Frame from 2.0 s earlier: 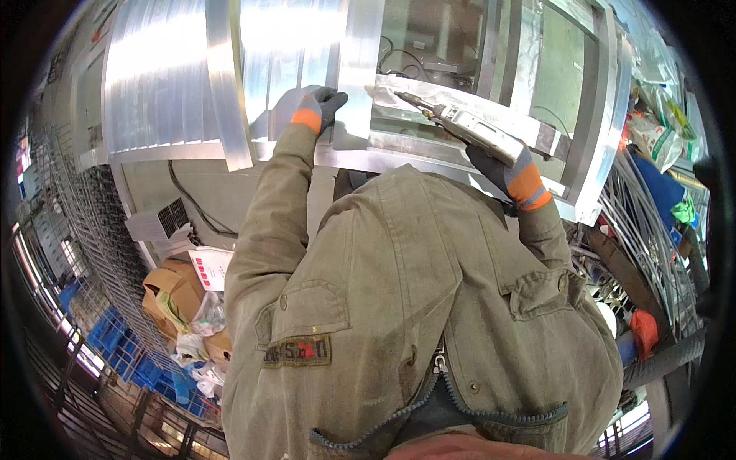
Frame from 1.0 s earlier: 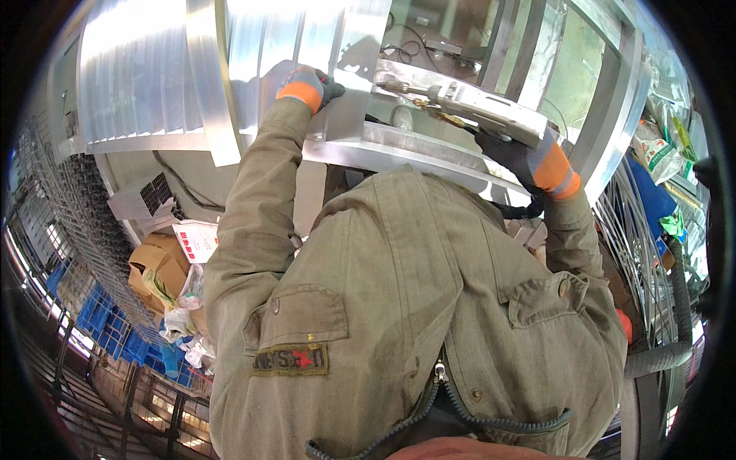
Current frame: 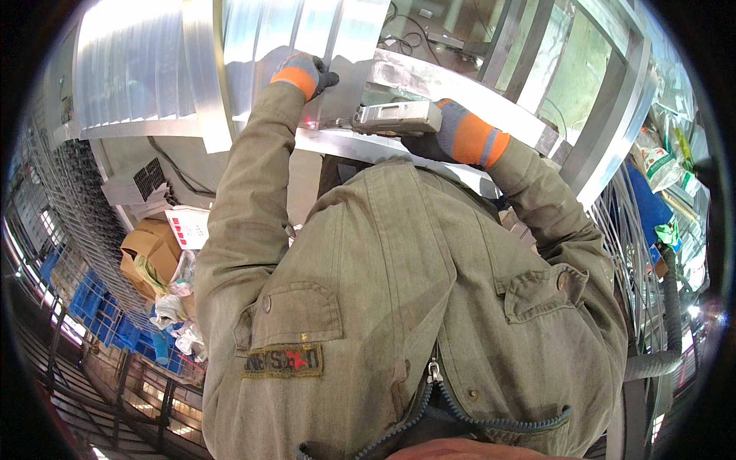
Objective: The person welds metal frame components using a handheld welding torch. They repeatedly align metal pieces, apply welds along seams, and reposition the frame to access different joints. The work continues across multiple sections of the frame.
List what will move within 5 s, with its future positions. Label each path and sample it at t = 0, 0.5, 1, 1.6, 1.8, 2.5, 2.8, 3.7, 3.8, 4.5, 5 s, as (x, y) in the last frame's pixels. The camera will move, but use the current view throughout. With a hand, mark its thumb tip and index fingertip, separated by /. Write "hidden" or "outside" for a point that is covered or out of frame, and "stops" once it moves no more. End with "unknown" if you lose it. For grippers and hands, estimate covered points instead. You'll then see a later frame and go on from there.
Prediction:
handheld welding torch: (393, 116) (392, 119) (390, 121) (393, 122) (394, 122) (401, 122) (403, 122) (411, 125) (413, 126) (481, 145) (502, 183)
aluminum slat: (354, 48) (353, 52) (353, 54) (353, 56) (353, 56) (354, 56) (355, 57) (357, 60) (358, 61) (412, 25) (412, 25)
aluminum slat: (202, 60) (202, 60) (202, 60) (202, 60) (202, 60) (202, 60) (202, 60) (202, 60) (202, 60) (197, 45) (169, 16)
left hand: (335, 80)/(320, 76) (335, 80)/(320, 76) (337, 78)/(319, 75) (337, 77)/(321, 72) (336, 79)/(321, 73) (335, 78)/(319, 70) (336, 78)/(323, 74) (330, 76)/(318, 71) (331, 76)/(318, 71) (240, 78)/(202, 75) (192, 90)/(180, 94)
right hand: (407, 139)/(406, 130) (405, 140)/(406, 132) (404, 144)/(406, 136) (410, 145)/(413, 135) (411, 144)/(414, 135) (416, 146)/(425, 136) (419, 146)/(428, 137) (432, 144)/(434, 138) (431, 144)/(433, 138) (477, 174)/(483, 152) (494, 200)/(506, 188)

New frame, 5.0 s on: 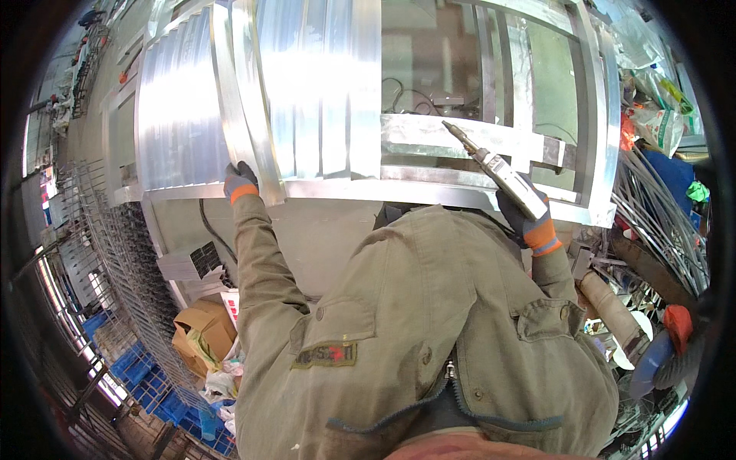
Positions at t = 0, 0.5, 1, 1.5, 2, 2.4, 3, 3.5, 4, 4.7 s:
handheld welding torch: (501, 176) (517, 184) (529, 184) (529, 178) (576, 159) (551, 138) (505, 125) (458, 138) (439, 158) (437, 163)
aluminum slat: (229, 92) (372, 74) (402, 66) (402, 63) (404, 97) (403, 101) stops
left hand: (247, 159)/(237, 164) (359, 140)/(354, 140) (386, 127)/(379, 130) (385, 124)/(378, 127) (391, 129)/(379, 133) (393, 131)/(380, 133) (388, 134)/(373, 131) stops
right hand: (501, 194)/(506, 180) (512, 202)/(517, 179) (523, 204)/(529, 184) (524, 196)/(529, 177) (572, 187)/(574, 171) (548, 169)/(546, 147) (510, 149)/(503, 127) (468, 155)/(459, 143) (452, 174)/(450, 168) (451, 178)/(449, 172)

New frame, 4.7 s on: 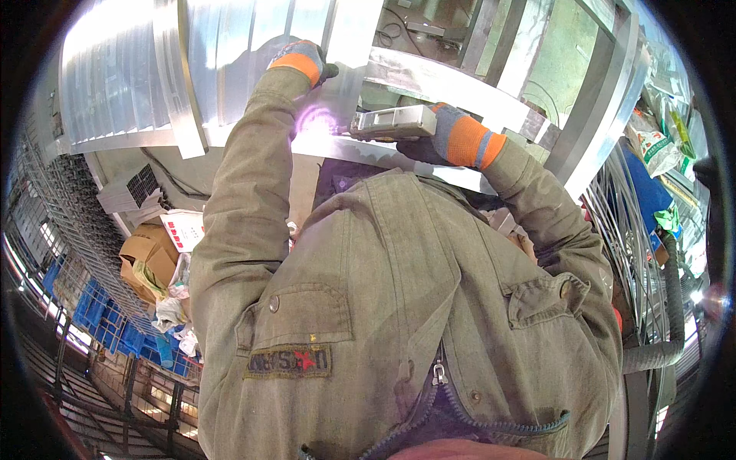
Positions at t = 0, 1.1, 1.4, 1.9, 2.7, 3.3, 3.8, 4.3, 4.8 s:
handheld welding torch: (391, 122) (399, 123) (401, 123) (406, 124) (413, 126) (486, 140) (481, 175) (497, 188) (503, 192)
aluminum slat: (351, 52) (353, 55) (353, 57) (353, 58) (358, 62) (432, 36) stops
aluminum slat: (173, 67) (173, 67) (173, 67) (173, 67) (173, 67) (163, 64) (149, 29) (407, 33) (492, 67)
left hand: (336, 71)/(317, 67) (332, 68)/(312, 69) (329, 70)/(312, 63) (330, 68)/(313, 61) (328, 66)/(308, 62) (206, 81)/(173, 81) (170, 100)/(158, 102) (303, 82)/(296, 76) (365, 70)/(353, 67)
right hand: (405, 145)/(403, 135) (413, 145)/(423, 136) (416, 149)/(424, 138) (419, 148)/(428, 140) (428, 151)/(429, 140) (479, 168)/(482, 146) (475, 196)/(483, 180) (489, 209)/(499, 192) (496, 214)/(504, 197)

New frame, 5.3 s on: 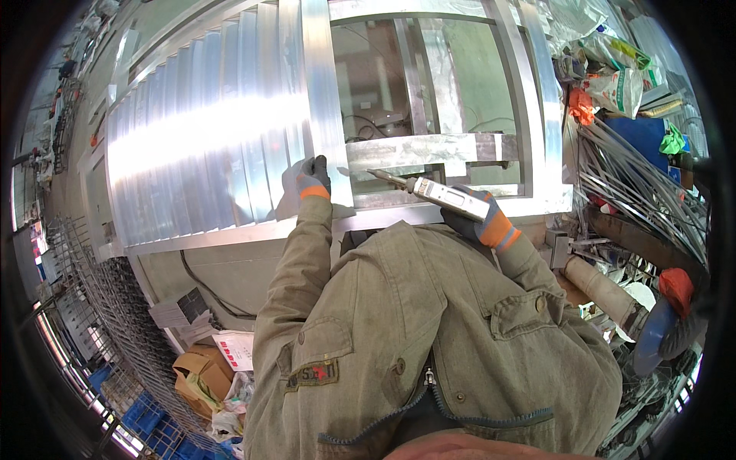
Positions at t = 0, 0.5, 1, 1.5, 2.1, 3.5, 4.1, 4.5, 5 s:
handheld welding torch: (442, 195) (451, 191) (496, 166) (455, 153) (389, 170) (375, 186) (379, 189) (382, 189) (385, 187)
aluminum slat: (323, 101) (332, 114) (334, 134) (331, 139) (329, 144) stops
right hand: (449, 218)/(446, 194) (458, 214)/(452, 193) (499, 204)/(490, 189) (472, 179)/(460, 163) (406, 183)/(396, 175) (390, 199)/(391, 195) (396, 199)/(399, 194) (402, 198)/(402, 192) (400, 200)/(406, 194)

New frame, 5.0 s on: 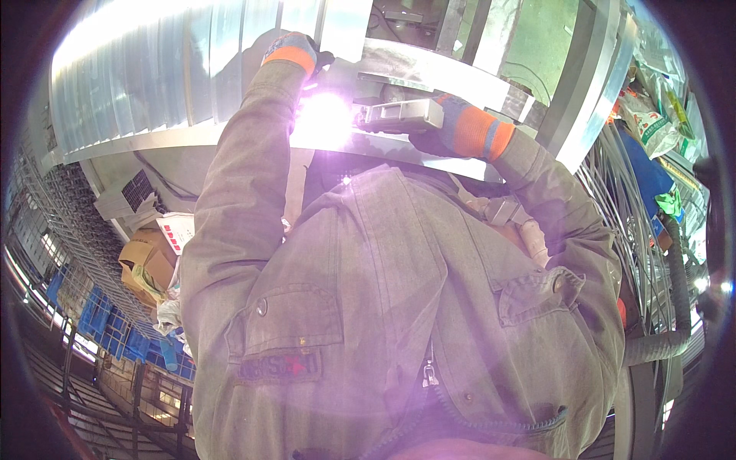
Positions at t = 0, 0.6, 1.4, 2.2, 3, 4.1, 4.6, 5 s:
handheld welding torch: (399, 115) (405, 116) (412, 117) (576, 151) (595, 206) (558, 138) (581, 114) (575, 131)
left hand: (328, 55)/(310, 52) (327, 56)/(310, 51) (328, 55)/(311, 53) (330, 66)/(310, 55) (378, 143)/(388, 117) (389, 149)/(397, 124) (388, 157)/(394, 135) (407, 185)/(385, 166)
right hand: (415, 140)/(422, 132) (423, 137)/(423, 128) (425, 142)/(433, 134) (552, 163)/(554, 155) (578, 203)/(579, 196) (543, 151)/(544, 149) (559, 133)/(560, 126) (548, 146)/(548, 143)

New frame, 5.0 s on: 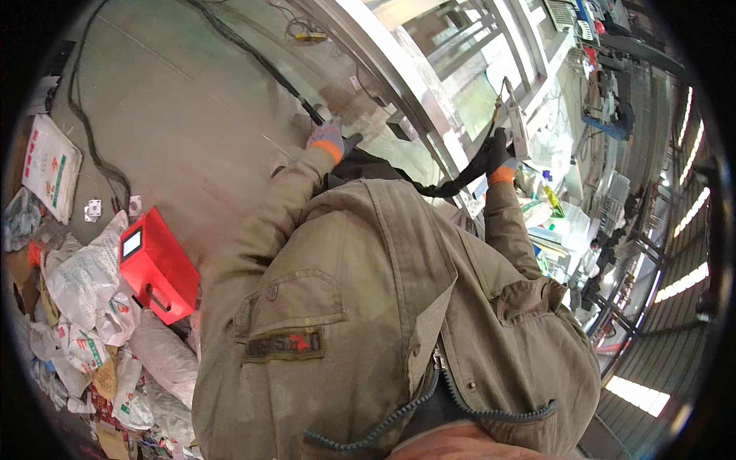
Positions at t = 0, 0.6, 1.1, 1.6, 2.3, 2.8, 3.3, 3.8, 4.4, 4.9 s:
handheld welding torch: (516, 127) (532, 151) (522, 118) (491, 104) (480, 106) (474, 111) (478, 115) stops
aluminum slat: outside outside outside outside outside outside outside outside outside (373, 0)
left hand: (360, 136)/(340, 116) (408, 66)/(385, 67) (360, 36)/(344, 54) unknown
right hand: (498, 131)/(493, 135) (512, 154)/(511, 152) (507, 121)/(504, 125) (486, 106)/(480, 110) (479, 109)/(471, 108) (472, 111)/(462, 109) (474, 128)/(472, 119) (442, 33)/(424, 35) (384, 1)/(357, 22) (374, 3)/(349, 26)

